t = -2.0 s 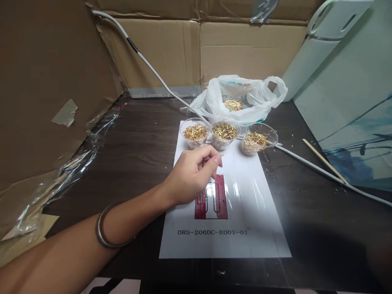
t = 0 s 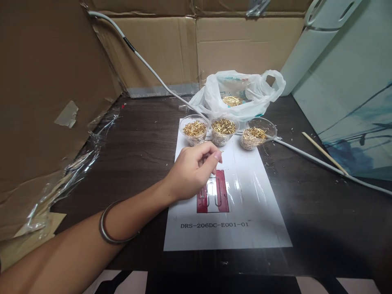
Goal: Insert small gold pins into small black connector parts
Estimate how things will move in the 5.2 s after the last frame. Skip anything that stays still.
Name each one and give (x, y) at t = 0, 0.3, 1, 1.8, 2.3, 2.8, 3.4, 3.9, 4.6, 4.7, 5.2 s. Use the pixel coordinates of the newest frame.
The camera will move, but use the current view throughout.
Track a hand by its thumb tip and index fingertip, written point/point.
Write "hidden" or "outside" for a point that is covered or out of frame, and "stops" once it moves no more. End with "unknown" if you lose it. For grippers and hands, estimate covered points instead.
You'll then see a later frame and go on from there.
small black connector: hidden (346, 98) (235, 154) (229, 156) (229, 148) (228, 144) (228, 141) (228, 146) (228, 149) stops
small gold pin: hidden hidden hidden hidden (222, 143) (225, 143) (226, 141) (224, 146) (225, 151) (225, 151) (225, 154)
left hand: (220, 155)/(219, 167) (220, 156)/(219, 167) (221, 159)/(219, 173) (221, 158)/(220, 169) (219, 148)/(226, 150) (221, 149)/(227, 144) (219, 152)/(227, 143) (221, 148)/(224, 155) (222, 153)/(224, 166) stops

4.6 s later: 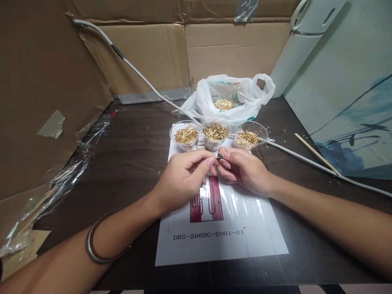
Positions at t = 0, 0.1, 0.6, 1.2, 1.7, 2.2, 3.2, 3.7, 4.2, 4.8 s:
right hand: (219, 153)/(229, 168) (218, 154)/(229, 168) (218, 158)/(231, 168) (217, 152)/(228, 173) (218, 155)/(224, 173) (217, 156)/(217, 172) (219, 155)/(216, 172) (218, 157)/(211, 174) (218, 159)/(215, 177) (221, 159)/(221, 178)

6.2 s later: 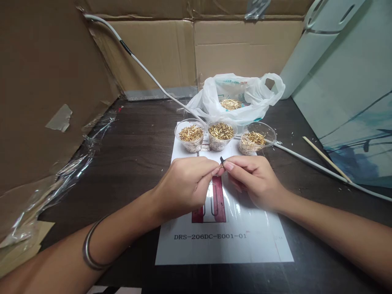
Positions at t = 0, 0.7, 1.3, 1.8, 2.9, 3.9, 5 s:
small black connector: (222, 161) (221, 160) (223, 163) (225, 164) (222, 162) (225, 160) (225, 170)
left hand: (213, 170)/(215, 183) (212, 169)/(217, 183) (221, 172)/(224, 185) (222, 172)/(221, 187) (214, 171)/(216, 183) (212, 168)/(212, 182) (206, 174)/(213, 187)
right hand: (223, 164)/(233, 187) (221, 162)/(237, 186) (225, 163)/(231, 182) (224, 161)/(237, 183) (224, 164)/(230, 183) (226, 165)/(224, 185) (226, 172)/(234, 191)

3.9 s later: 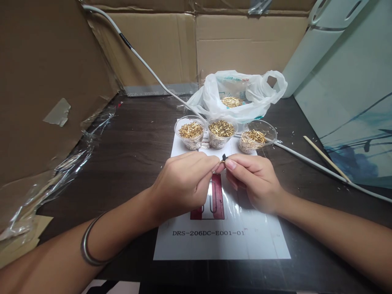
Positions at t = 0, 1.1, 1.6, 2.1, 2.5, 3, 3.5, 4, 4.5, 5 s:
small black connector: (224, 158) (225, 167) (224, 165) (223, 163) (224, 164) (224, 164) (224, 163) (222, 165) (222, 167) (221, 169)
left hand: (211, 165)/(211, 180) (206, 172)/(212, 184) stops
right hand: (226, 162)/(223, 182) (225, 169)/(233, 189) (226, 165)/(240, 183) stops

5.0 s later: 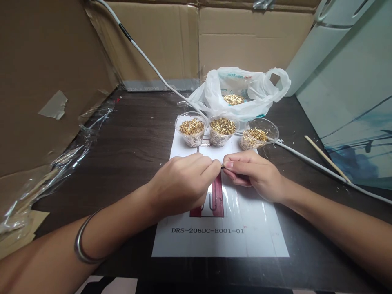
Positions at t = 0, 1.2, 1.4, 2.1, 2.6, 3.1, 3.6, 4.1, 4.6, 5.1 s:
small black connector: (222, 167) (225, 160) (226, 155) (223, 153) (226, 157) (224, 168) (225, 166) (228, 165) (225, 165) (224, 162)
small gold pin: hidden (222, 161) (223, 161) (222, 162) (222, 163) (221, 169) (223, 168) (226, 166) (223, 164) (222, 162)
left hand: (207, 170)/(207, 179) (217, 163)/(215, 180) (220, 163)/(215, 186) (220, 152)/(216, 179) (220, 156)/(213, 189) (218, 167)/(210, 197) (222, 167)/(215, 189) (226, 164)/(213, 183) (222, 164)/(212, 181) (220, 163)/(213, 182)
right hand: (222, 165)/(243, 181) (227, 160)/(240, 176) (229, 155)/(239, 174) (222, 158)/(224, 173) (230, 158)/(240, 177) (229, 171)/(235, 189) (229, 168)/(242, 184) (228, 165)/(242, 182) (226, 163)/(243, 178) (225, 161)/(242, 177)

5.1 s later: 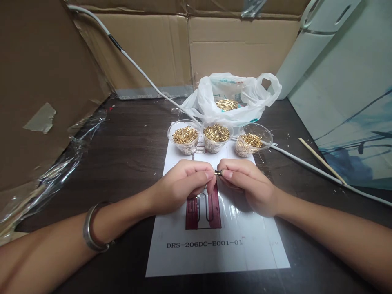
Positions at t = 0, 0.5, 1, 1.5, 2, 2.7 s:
right hand: (220, 171)/(237, 187) (220, 173)/(237, 187) (220, 170)/(237, 186) (220, 167)/(232, 186) (222, 172)/(234, 188) (226, 177)/(237, 192)

